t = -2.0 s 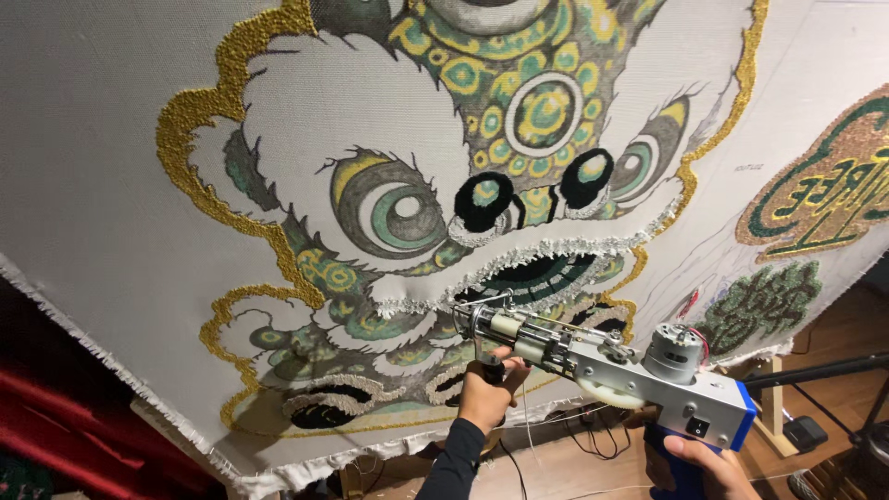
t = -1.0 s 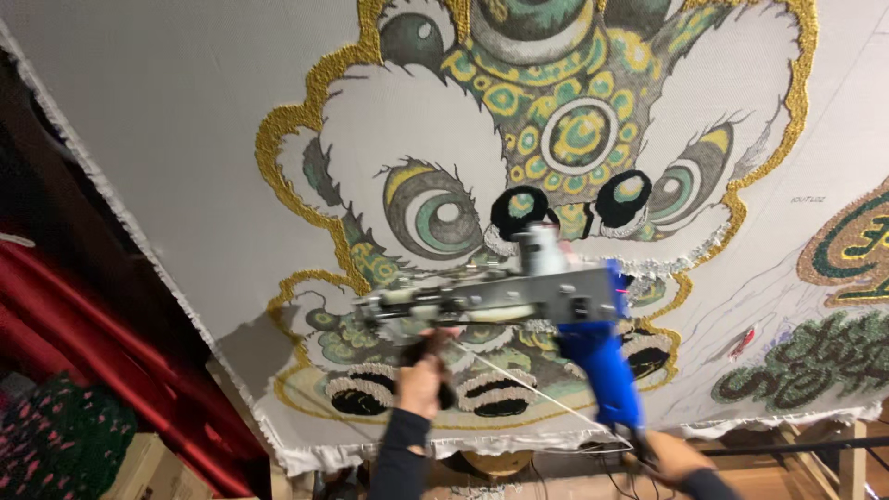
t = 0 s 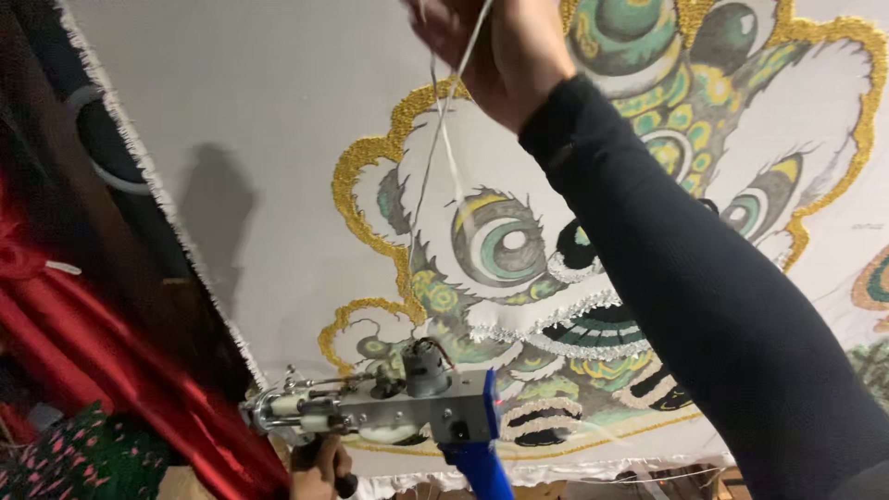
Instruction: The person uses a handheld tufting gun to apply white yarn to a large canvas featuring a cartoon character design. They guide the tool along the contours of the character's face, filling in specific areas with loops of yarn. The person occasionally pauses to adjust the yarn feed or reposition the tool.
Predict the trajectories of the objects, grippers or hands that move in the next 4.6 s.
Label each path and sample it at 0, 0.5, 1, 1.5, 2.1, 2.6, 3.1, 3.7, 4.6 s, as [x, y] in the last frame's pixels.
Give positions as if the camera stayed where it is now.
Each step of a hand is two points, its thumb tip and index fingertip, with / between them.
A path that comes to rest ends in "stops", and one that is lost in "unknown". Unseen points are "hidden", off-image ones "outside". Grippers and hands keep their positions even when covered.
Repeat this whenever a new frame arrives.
silver and blue tufting gun: [392, 412] [368, 416] [469, 360] [588, 354] [609, 361] [617, 365] [617, 359] [574, 325] [569, 337]
white yarn strand: [447, 104] [581, 260] [422, 473] [482, 480] [498, 447] [502, 443] [502, 430] [476, 395] [469, 389]
left hand: [334, 431]/[338, 450] [306, 432]/[301, 432] [398, 386]/[397, 384] [494, 353]/[498, 354] [525, 358]/[519, 352] [525, 353]/[522, 356] [529, 346]/[517, 352] [499, 310]/[489, 302] [496, 314]/[477, 334]
right hand: outside/[434, 13] [574, 221]/[566, 234] [600, 375]/[572, 351] [639, 393]/[606, 406] [665, 409]/[629, 421] [670, 415]/[631, 426] [663, 411]/[625, 418] [595, 381]/[590, 382] [583, 392]/[574, 396]

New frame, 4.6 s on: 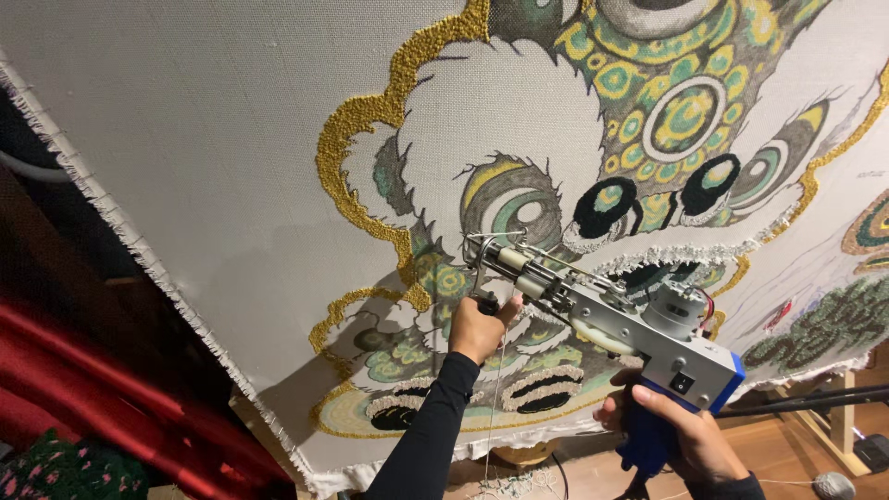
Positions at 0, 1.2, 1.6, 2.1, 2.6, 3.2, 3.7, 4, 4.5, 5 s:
silver and blue tufting gun: [614, 324] [604, 318] [610, 311] [610, 310] [610, 310] [598, 303] [553, 286] [549, 287] [541, 282] [539, 280]
white yarn strand: [496, 389] [488, 391] [492, 383] [490, 382] [489, 380] [484, 375] [475, 358] [471, 358] [472, 355] [473, 349]
left hand: [521, 301]/[497, 324] [517, 298]/[500, 325] [520, 291]/[500, 318] [522, 290]/[502, 318] [519, 288]/[502, 315] [512, 281]/[497, 307] [488, 259]/[477, 281] [489, 258]/[491, 259] [485, 253]/[474, 270] [480, 250]/[468, 261]
right hand: [640, 388]/[627, 392] [637, 400]/[621, 376] [643, 393]/[629, 378] [643, 391]/[626, 371] [637, 393]/[622, 370] [630, 385]/[622, 374] [569, 358]/[571, 350] [561, 360]/[567, 353] [545, 346]/[548, 338] [538, 343]/[543, 342]

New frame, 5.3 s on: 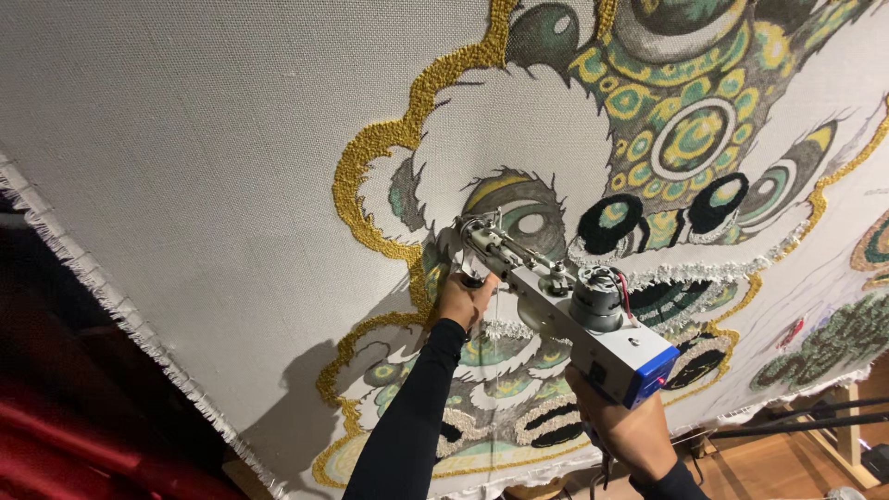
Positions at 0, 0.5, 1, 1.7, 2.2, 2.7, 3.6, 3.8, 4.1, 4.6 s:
silver and blue tufting gun: [567, 306] [567, 300] [569, 298] [576, 291] [584, 284] [585, 283] [600, 269] [606, 262] [608, 257] [613, 253]
white yarn strand: [495, 382] [485, 379] [493, 378] [502, 371] [505, 364] [514, 363] [526, 348] [516, 350] stops
left hand: [493, 276]/[482, 290] [493, 270]/[474, 277] [491, 269]/[482, 280] [495, 259]/[486, 273] [498, 254]/[483, 269] [497, 251]/[477, 268] [505, 241]/[482, 255] [506, 240]/[488, 258] [501, 237]/[481, 253] [503, 232]/[485, 253]
right hand: [573, 380]/[575, 381] [573, 369]/[578, 385] [573, 365]/[573, 371] [577, 360]/[582, 372] [587, 362]/[580, 358] [585, 355]/[582, 359] [599, 343]/[588, 343] [604, 339]/[587, 335] [608, 331]/[593, 332] [613, 326]/[597, 326]

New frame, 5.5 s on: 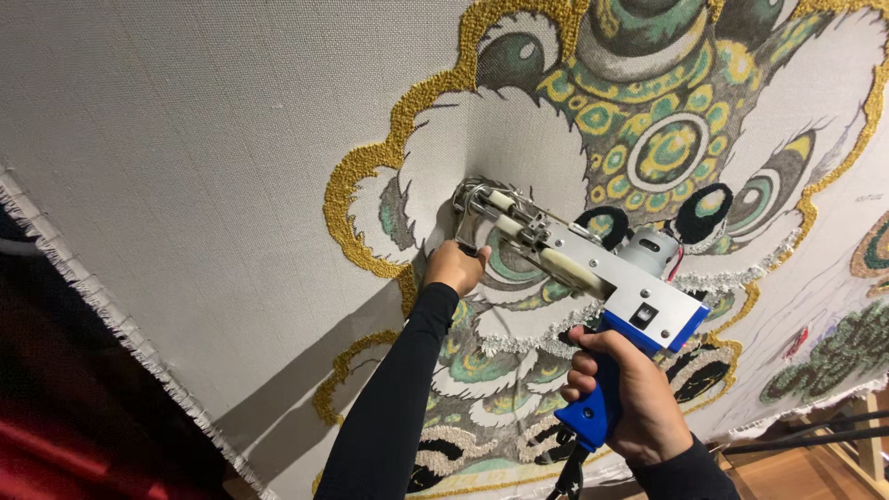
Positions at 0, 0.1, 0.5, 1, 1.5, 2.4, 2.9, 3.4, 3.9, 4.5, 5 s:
silver and blue tufting gun: [594, 269] [597, 270] [619, 277] [688, 291] [729, 321] [531, 282] [392, 346] [379, 431] [388, 431] [452, 372] [490, 352]
white yarn strand: [518, 358] [520, 354] [532, 365] [561, 405] [595, 454] [658, 442] [628, 356] [552, 137] [741, 90] [647, 306] [498, 486]
left hand: [491, 250]/[468, 268] [492, 250]/[469, 270] [516, 262]/[501, 260] [563, 296]/[559, 291] [588, 337]/[588, 330] [428, 323]/[427, 308] [315, 379]/[313, 386] [295, 450]/[291, 478] [283, 446]/[279, 459] [356, 404]/[354, 396] [394, 387]/[394, 375]
right hand: [590, 339]/[575, 339] [590, 339]/[576, 339] [631, 356]/[597, 344] [737, 382]/[682, 365] [830, 404]/[742, 391] [795, 475]/[814, 488] unknown

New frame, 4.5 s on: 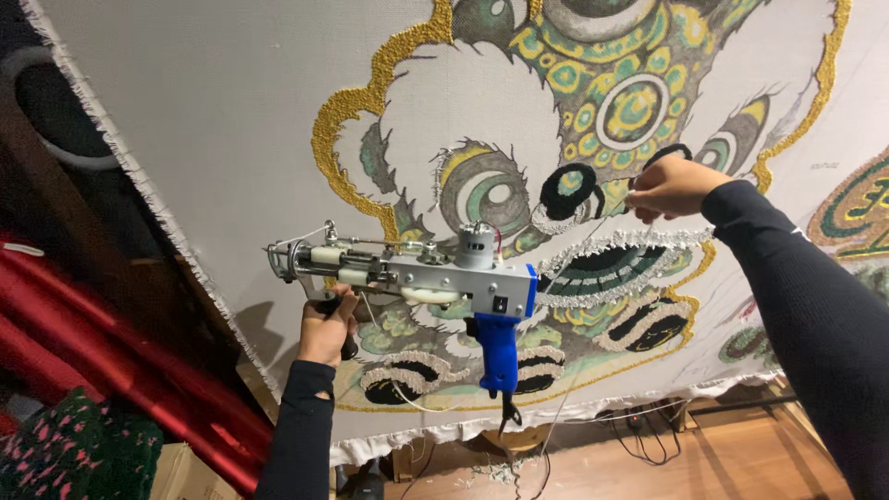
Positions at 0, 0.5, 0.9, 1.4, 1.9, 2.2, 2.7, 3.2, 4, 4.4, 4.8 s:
silver and blue tufting gun: [431, 281] [460, 265] [518, 233] [585, 243] [592, 264] [575, 262] [560, 255] [552, 252] [498, 243] [505, 238] [507, 232]
white yarn strand: [590, 236] [457, 363] [468, 400] [469, 391] [496, 357] [485, 347] [470, 337] [475, 332] [457, 330] [457, 322] [455, 317]
left hand: [353, 295]/[353, 292] [382, 282]/[384, 278] [437, 255]/[440, 257] [488, 265]/[488, 268] [508, 262]/[491, 281] [496, 251]/[483, 256] [491, 244]/[478, 256] [486, 241]/[471, 256] [441, 234]/[434, 236] [442, 230]/[431, 222] [440, 220]/[436, 223]
right hand: [629, 199]/[638, 212] [618, 255]/[616, 227] [593, 263]/[560, 279] [637, 283]/[604, 297] [622, 312]/[616, 325] [594, 308]/[590, 315] [576, 297]/[573, 307] [561, 294]/[560, 298] [487, 286]/[495, 275] [492, 282]/[500, 275] [494, 278]/[501, 283]

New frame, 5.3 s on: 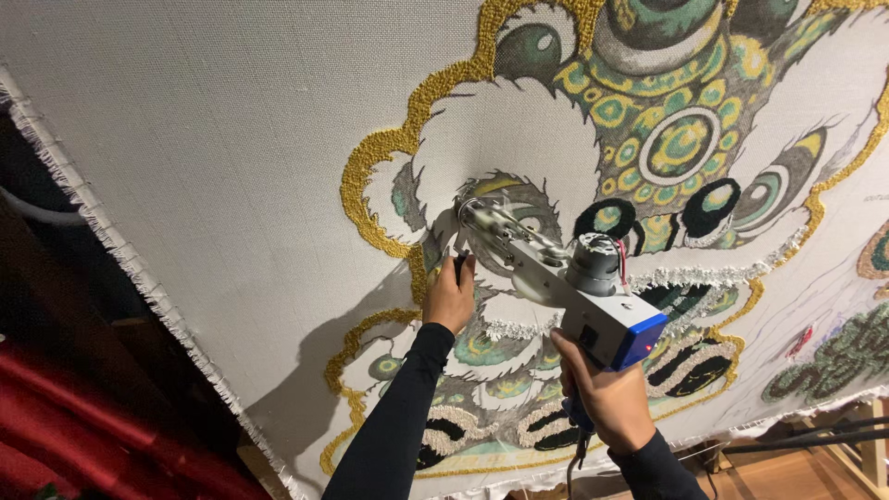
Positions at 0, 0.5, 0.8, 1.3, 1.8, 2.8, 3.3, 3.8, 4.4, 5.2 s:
silver and blue tufting gun: [561, 278] [570, 271] [575, 269] [579, 266] [589, 261] [624, 259] [681, 286] [683, 302] [646, 303] [564, 284]
white yarn strand: [495, 378] [498, 374] [480, 369] [497, 360] [505, 351] [523, 356] [559, 381] [553, 399] [546, 399] [499, 388]
left hand: [467, 266]/[458, 265] [470, 254]/[459, 267] [470, 254]/[458, 268] [472, 251]/[460, 262] [475, 245]/[462, 258] [512, 253]/[491, 255] [553, 280]/[555, 283] [561, 293]/[548, 281] [539, 298]/[533, 285] [501, 270]/[499, 269]
right hand: [557, 342]/[559, 355] [564, 324]/[564, 337] [569, 321]/[562, 334] [576, 317]/[566, 332] [587, 311]/[570, 332] [640, 310]/[597, 325] [716, 347]/[660, 350] [712, 366]/[662, 367] [677, 364]/[639, 369] [577, 348]/[582, 351]

